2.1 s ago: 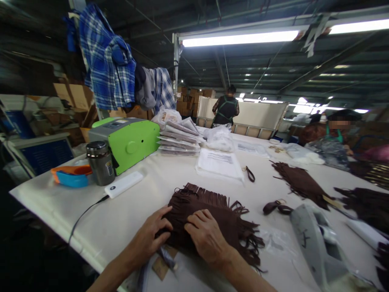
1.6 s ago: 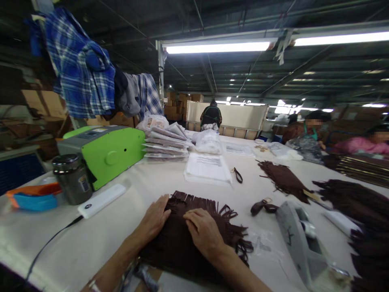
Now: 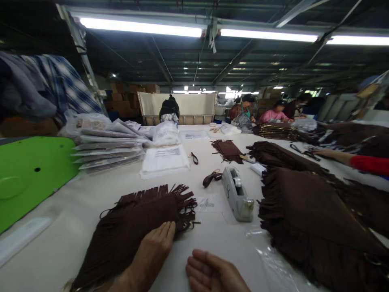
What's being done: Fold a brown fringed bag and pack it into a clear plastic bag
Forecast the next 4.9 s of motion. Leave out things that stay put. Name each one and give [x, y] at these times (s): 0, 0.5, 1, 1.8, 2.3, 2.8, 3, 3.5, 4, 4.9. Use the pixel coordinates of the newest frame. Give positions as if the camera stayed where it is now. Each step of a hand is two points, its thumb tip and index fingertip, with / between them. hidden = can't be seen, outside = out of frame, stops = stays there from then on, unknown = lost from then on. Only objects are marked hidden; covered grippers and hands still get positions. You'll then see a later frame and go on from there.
brown fringed bag: [135, 234] [138, 226] [132, 231] [139, 236] [146, 236] [143, 235] [146, 234] [146, 235] [147, 233] [149, 234]
left hand: [158, 242]/[174, 225] [158, 241]/[171, 228] [154, 215]/[161, 201] [119, 242]/[121, 221] [124, 244]/[125, 223] stops
right hand: [206, 252]/[198, 255] [184, 195]/[168, 200] [155, 207]/[158, 198] [144, 232]/[148, 210] [174, 209]/[170, 199] [144, 238]/[133, 221] [168, 205]/[162, 207] [155, 209]/[152, 207] [155, 203]/[153, 202] [180, 195]/[179, 200]

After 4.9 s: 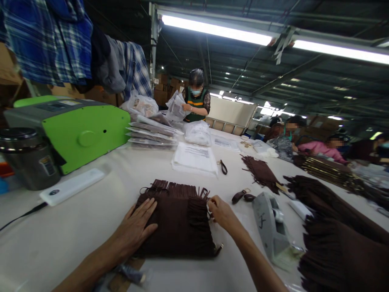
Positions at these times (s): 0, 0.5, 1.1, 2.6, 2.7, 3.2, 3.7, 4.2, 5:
brown fringed bag: [174, 225] [174, 224] [174, 234] [177, 230] [179, 228] [177, 227] [177, 238] stops
left hand: [155, 224]/[157, 204] [155, 224]/[157, 204] [166, 226]/[168, 208] [162, 176]/[157, 181] [171, 179]/[166, 182] [183, 192]/[183, 193] [164, 239]/[162, 238] [162, 200]/[168, 202] [149, 212]/[155, 215]
right hand: [212, 200]/[210, 205] [196, 197]/[191, 198] [187, 223]/[189, 201] [216, 188]/[217, 193] [203, 186]/[209, 191] [184, 194]/[185, 194] [197, 240]/[192, 238] [172, 243]/[170, 210] [175, 194]/[174, 197]

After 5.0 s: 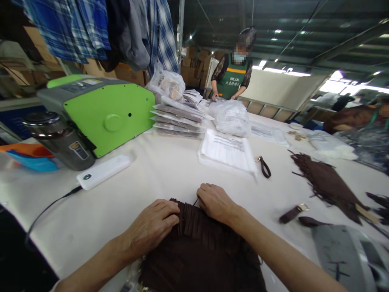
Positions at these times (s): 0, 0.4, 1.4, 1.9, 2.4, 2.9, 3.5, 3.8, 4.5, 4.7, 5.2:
brown fringed bag: [201, 255] [203, 262] [199, 257] [195, 263] [199, 268] [208, 267] [213, 273] [215, 281] [201, 286] outside [204, 278]
left hand: [171, 220]/[179, 225] [180, 212]/[185, 202] [173, 219]/[184, 211] [173, 216]/[187, 220] [185, 261]/[200, 226] [229, 255]/[238, 224] [233, 271]/[238, 257] outside [176, 225]/[177, 230] [153, 212]/[156, 190] [187, 233]/[180, 201]
right hand: [202, 198]/[201, 200] [201, 202]/[197, 203] [199, 194]/[197, 197] [191, 239]/[189, 246] outside/[212, 244] [252, 242]/[235, 221] [270, 274]/[256, 263] [260, 258]/[251, 231] [172, 272]/[173, 235] [257, 281]/[244, 235] [243, 261]/[241, 224]

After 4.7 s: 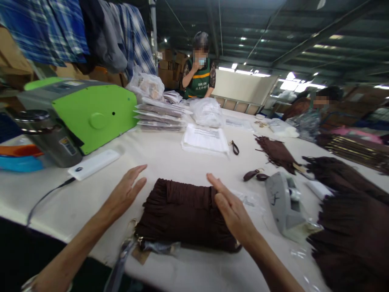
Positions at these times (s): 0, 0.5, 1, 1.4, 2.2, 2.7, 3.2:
brown fringed bag: [184, 215] [189, 215] [185, 213] [191, 215] [185, 226] [186, 221] [194, 200]
left hand: [147, 180]/[147, 169] [175, 197]/[168, 178] [218, 220]/[230, 204] [222, 225]/[227, 198] [172, 221]/[173, 195] [122, 247]/[129, 240] [131, 234]/[140, 221]
right hand: [216, 196]/[210, 179] [210, 193]/[213, 180] [246, 213]/[239, 210] [227, 208]/[223, 208] [190, 242]/[184, 229] [166, 246]/[168, 252] [176, 206]/[177, 210]

